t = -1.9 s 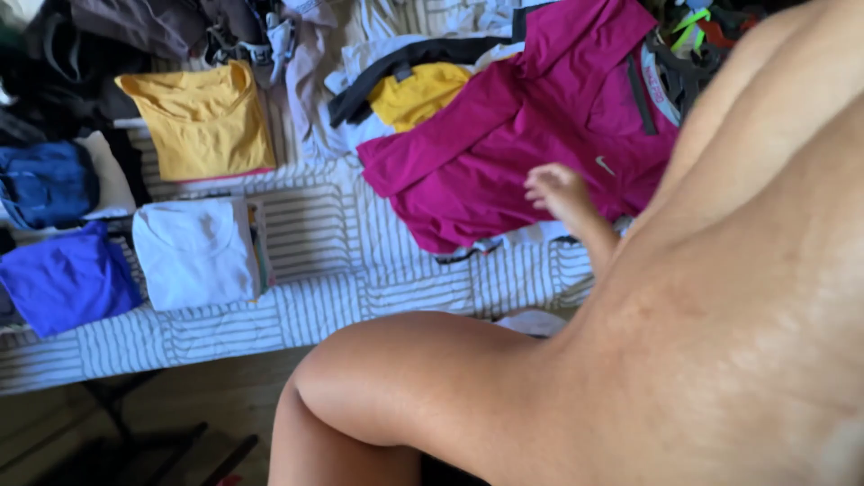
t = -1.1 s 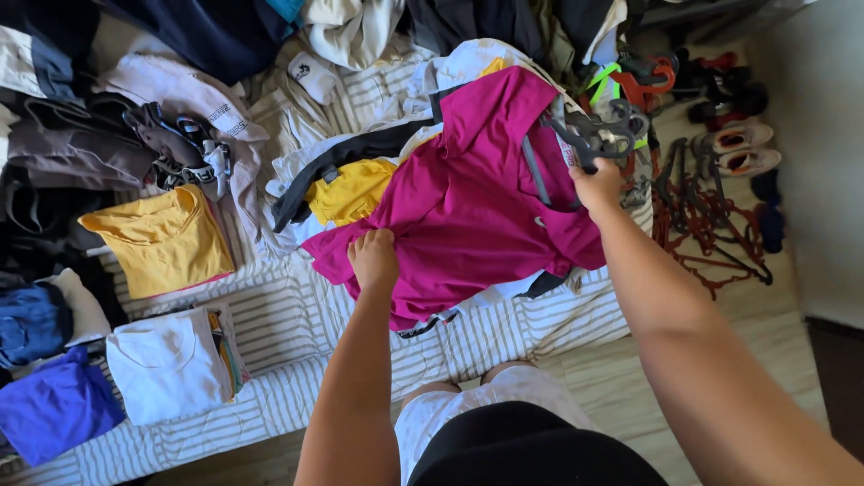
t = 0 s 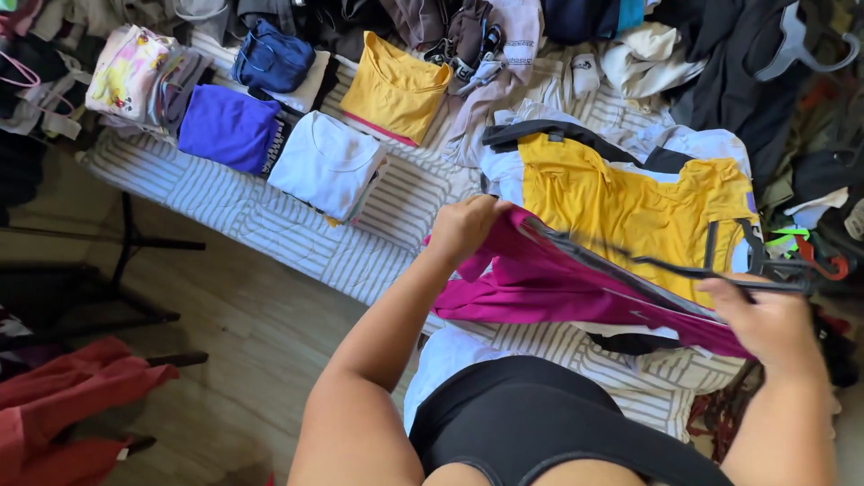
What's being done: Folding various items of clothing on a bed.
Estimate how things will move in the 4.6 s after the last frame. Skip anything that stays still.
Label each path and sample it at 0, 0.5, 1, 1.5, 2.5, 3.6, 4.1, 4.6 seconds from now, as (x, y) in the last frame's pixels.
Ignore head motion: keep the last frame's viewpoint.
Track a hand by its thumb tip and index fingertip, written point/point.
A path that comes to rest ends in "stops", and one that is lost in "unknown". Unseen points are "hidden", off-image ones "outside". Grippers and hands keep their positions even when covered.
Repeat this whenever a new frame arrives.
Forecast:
magenta Nike T-shirt: (553, 283) (591, 273) (620, 324) (803, 382) outside (702, 269) (696, 180) outside
gray plastic hanger: (689, 274) (764, 251) outside hidden hidden hidden hidden hidden
left hand: (514, 213)/(496, 216) (617, 309)/(624, 281) (577, 341)/(575, 332) (685, 311)/(685, 307) (515, 253)/(507, 245) (458, 182)/(462, 177) (510, 7)/outside outside
right hand: (712, 284)/(710, 285) (770, 293)/(728, 276) (703, 337)/(684, 333) (830, 408)/(802, 394) outside (836, 357)/(846, 340) unknown

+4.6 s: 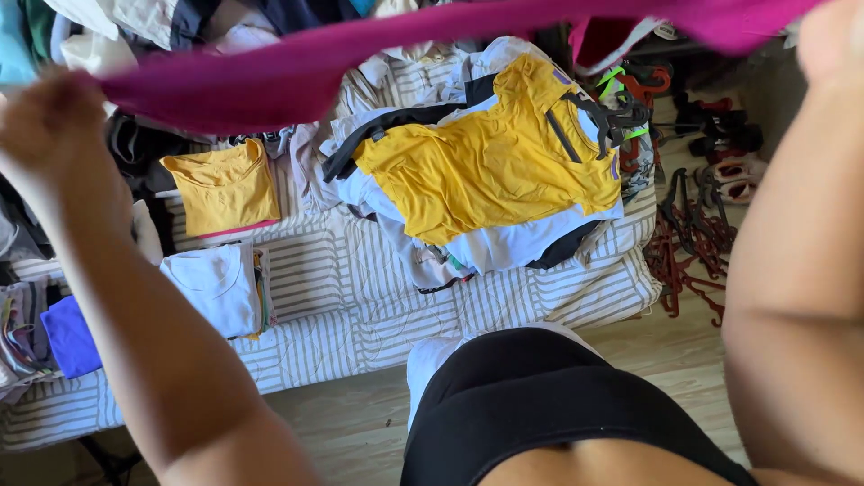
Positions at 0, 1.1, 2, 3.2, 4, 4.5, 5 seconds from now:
magenta Nike T-shirt: (391, 40) (463, 241) (461, 219) (458, 211) (422, 83) (451, 213) (456, 236)
left hand: (99, 106)/(94, 93) (343, 350)/(343, 344) (320, 286)/(324, 285) (324, 264)/(323, 265) (214, 102)/(213, 98) (329, 263)/(326, 263) (343, 308)/(332, 299)
right hand: (762, 55)/(769, 44) (592, 288)/(598, 282) (593, 199)/(593, 191) (586, 175)/(595, 169) (668, 23)/(672, 27) (580, 205)/(591, 194) (590, 245)/(597, 231)

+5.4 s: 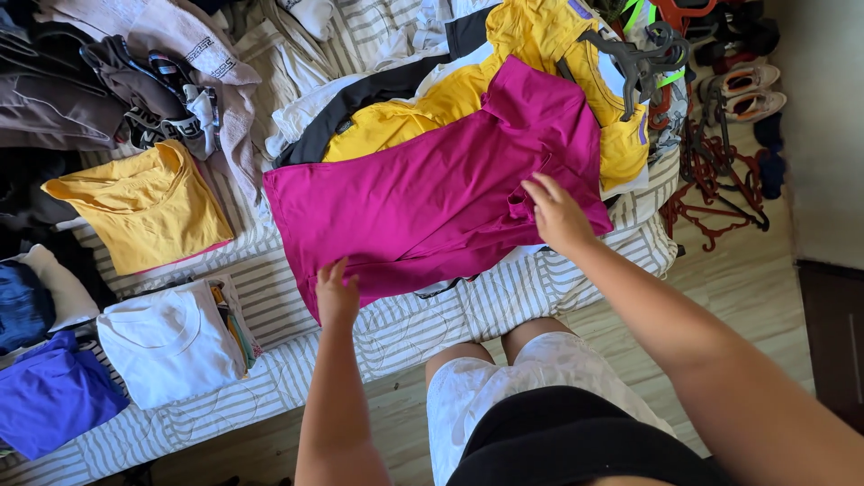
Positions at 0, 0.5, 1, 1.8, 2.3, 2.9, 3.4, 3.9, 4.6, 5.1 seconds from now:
magenta Nike T-shirt: (435, 200) (435, 200) (438, 202) (447, 227) (446, 230) (449, 231) (451, 235) (451, 233) (447, 229) (483, 213)
left hand: (353, 277)/(341, 259) (337, 246)/(320, 220) (310, 197)/(292, 174) (306, 274)/(304, 267) (328, 267)/(300, 257) (301, 252)/(306, 262) (334, 268)/(317, 287) (330, 275)/(327, 289) (335, 273)/(308, 277) (445, 278)/(435, 244)
right hand: (537, 206)/(529, 181) (527, 160)/(523, 141) (525, 107)/(545, 78) (585, 195)/(587, 180) (575, 187)/(582, 179) (614, 116)/(625, 124) (575, 152)/(581, 144) (456, 233)/(451, 223) (417, 273)/(413, 260) (447, 245)/(443, 238)

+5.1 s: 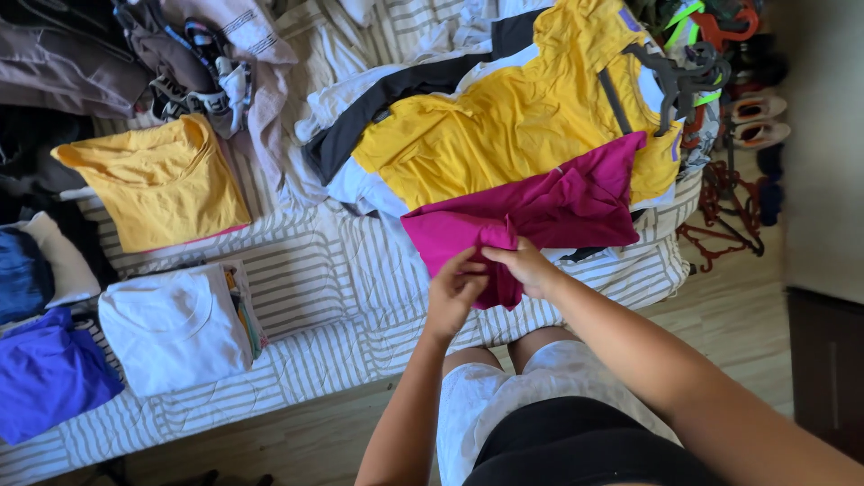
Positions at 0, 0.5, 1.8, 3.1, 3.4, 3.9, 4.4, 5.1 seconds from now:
magenta Nike T-shirt: (520, 219) (543, 212) (538, 211) (464, 365) (442, 457) outside (185, 429) (129, 358)
left hand: (480, 284)/(470, 248) (450, 239)/(437, 244) (489, 224)/(467, 205) (423, 331)/(387, 298) (440, 389)/(411, 337) (418, 430)/(385, 389) (231, 386)/(190, 360) (192, 350)/(207, 344)
right hand: (483, 251)/(476, 242) (536, 228)/(548, 202) (566, 199)/(544, 198) (489, 237)/(453, 237) (472, 291)/(428, 284) (446, 397)/(418, 366) (270, 368)/(245, 339) (222, 328)/(212, 281)

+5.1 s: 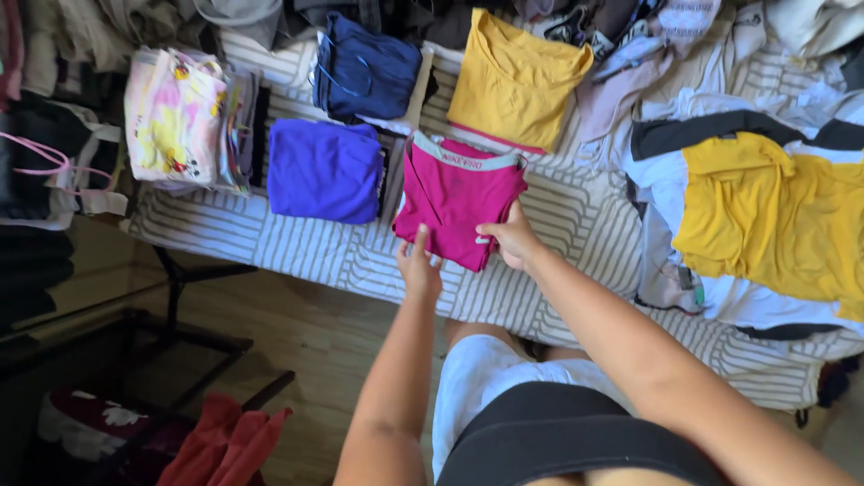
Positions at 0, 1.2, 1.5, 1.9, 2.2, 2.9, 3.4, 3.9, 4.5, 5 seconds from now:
magenta Nike T-shirt: (459, 200) (335, 209) (357, 205) (469, 155) (483, 200) (490, 188) stops
folded white T-shirt: hidden (466, 174) (495, 163) (600, 171) (641, 199) (635, 189) (526, 224) (536, 214) (535, 246) (512, 190)
left hand: (424, 226)/(411, 229) (351, 208)/(329, 191) (365, 203)/(342, 187) (470, 167)/(444, 142) (474, 225)/(459, 210) (473, 215)/(464, 213) (506, 196)/(524, 192) (512, 207)/(536, 204) (489, 214)/(522, 204) (479, 201)/(472, 177)
right hand: (481, 227)/(496, 187) (472, 216)/(455, 198) (518, 176)/(505, 160) (634, 182)/(624, 162) (668, 211)/(659, 190) (648, 214)/(637, 192) (572, 265)/(575, 239) (574, 285)/(575, 276) (580, 242)/(584, 217) (562, 189)/(581, 149)

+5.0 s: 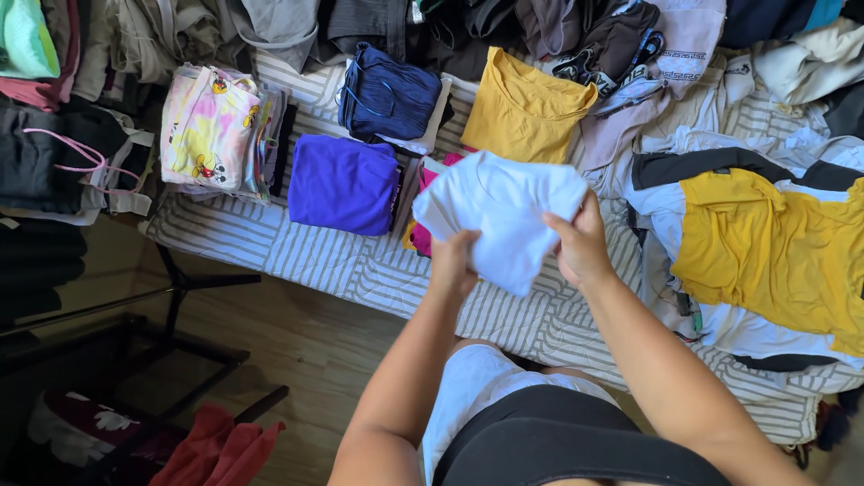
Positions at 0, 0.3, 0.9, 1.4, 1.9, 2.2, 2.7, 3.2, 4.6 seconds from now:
folded white T-shirt: (499, 216) (451, 114) (412, 101) (425, 29) (409, 91) (425, 74) stops
yellow T-shirt with purple patches: (776, 257) (776, 257) (776, 257) (776, 257) (776, 257) (776, 257) (776, 257) (825, 270) (657, 413)
black plastic hanger: outside outside outside outside outside outside outside outside (672, 333)
left hand: (469, 225)/(463, 202) (437, 136)/(429, 115) (399, 129)/(377, 131) (407, 68)/(413, 61) (400, 125)/(382, 122) (451, 130)/(412, 98) (498, 183)/(487, 153) (620, 347)/(615, 333) (723, 397)/(731, 369)
right hand: (546, 215)/(564, 179) (546, 188)/(560, 158) (552, 227)/(548, 220) (537, 241)/(534, 232) (540, 254)/(537, 247) (546, 265)/(542, 259) (610, 296)/(613, 283) (708, 291)/(709, 287) (739, 394)/(733, 382)

